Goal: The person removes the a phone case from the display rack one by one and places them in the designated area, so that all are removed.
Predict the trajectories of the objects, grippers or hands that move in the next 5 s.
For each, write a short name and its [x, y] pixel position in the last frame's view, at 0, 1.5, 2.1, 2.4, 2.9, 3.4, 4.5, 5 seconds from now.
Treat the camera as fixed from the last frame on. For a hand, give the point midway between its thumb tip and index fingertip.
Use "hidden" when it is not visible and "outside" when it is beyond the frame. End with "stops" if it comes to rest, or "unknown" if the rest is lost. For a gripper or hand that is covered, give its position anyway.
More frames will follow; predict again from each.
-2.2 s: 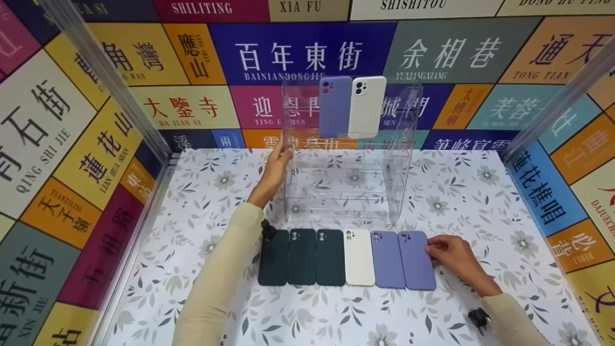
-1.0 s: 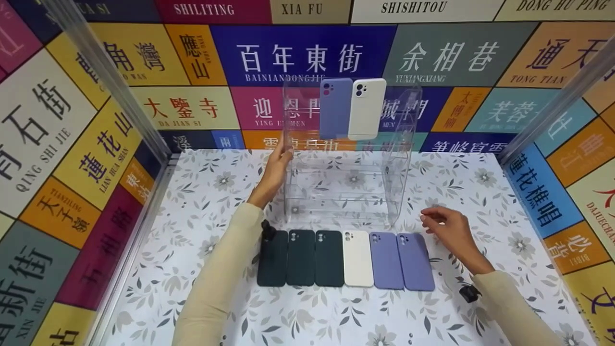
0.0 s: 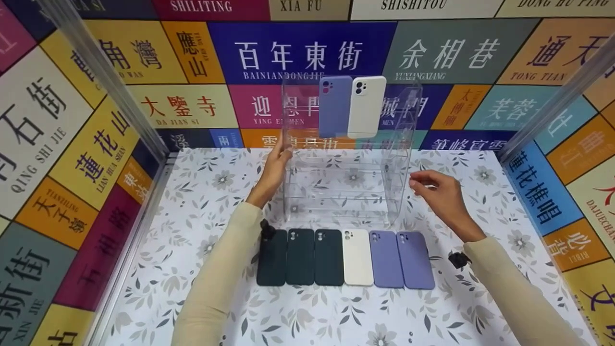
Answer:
white phone case: [366, 107] [366, 107] [366, 107] [366, 107] [366, 111] [373, 107] [381, 116] [379, 136]
right hand: [416, 175] [401, 128] [392, 104] [386, 97] [386, 97] [395, 97] [404, 107] [400, 126]

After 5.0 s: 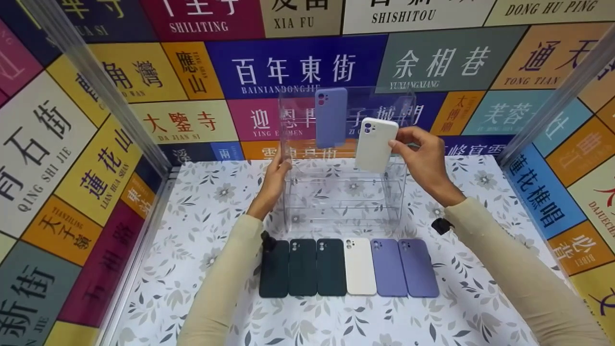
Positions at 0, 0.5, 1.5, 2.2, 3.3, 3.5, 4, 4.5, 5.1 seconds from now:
white phone case: [376, 145] [375, 161] [380, 191] [395, 207] [428, 222] [434, 224] [445, 234] [450, 248] [452, 262]
right hand: [396, 135] [395, 150] [399, 178] [414, 195] [448, 209] [456, 213] [467, 221] [471, 232] [469, 242]

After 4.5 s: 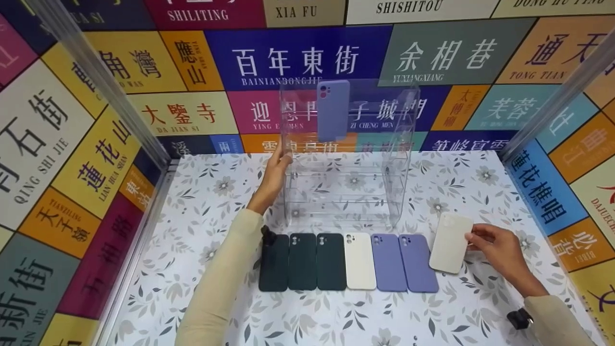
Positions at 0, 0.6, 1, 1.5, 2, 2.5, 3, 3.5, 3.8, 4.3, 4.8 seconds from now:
white phone case: [451, 243] [453, 257] [449, 261] [448, 264] stops
right hand: [472, 228] [470, 238] [465, 240] [461, 245] [462, 244] [461, 238] [459, 218] [457, 189] [448, 178] [428, 161] [408, 154]

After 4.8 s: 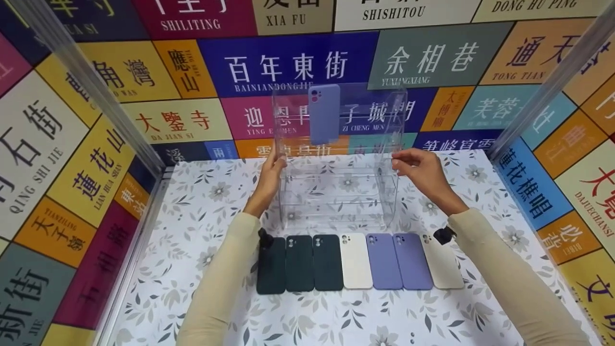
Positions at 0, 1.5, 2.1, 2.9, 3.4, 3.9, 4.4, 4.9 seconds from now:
purple phone case: [324, 114] [324, 114] [324, 114] [324, 114] [323, 115] [340, 107] [363, 124] [376, 148]
right hand: [399, 154] [359, 135] [354, 125] [344, 118] [340, 117] [355, 113] [379, 130] [393, 153]

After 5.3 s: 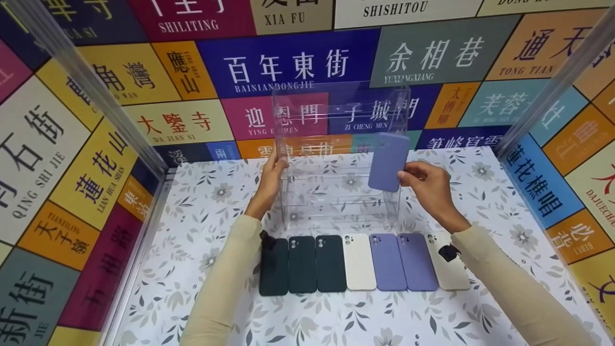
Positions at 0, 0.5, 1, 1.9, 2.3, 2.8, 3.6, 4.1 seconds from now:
purple phone case: [388, 162] [400, 179] [415, 192] [451, 205] [466, 216] [478, 232] [475, 254] [475, 256]
right hand: [405, 166] [418, 182] [432, 194] [469, 208] [484, 216] [497, 232] [494, 249] [494, 252]

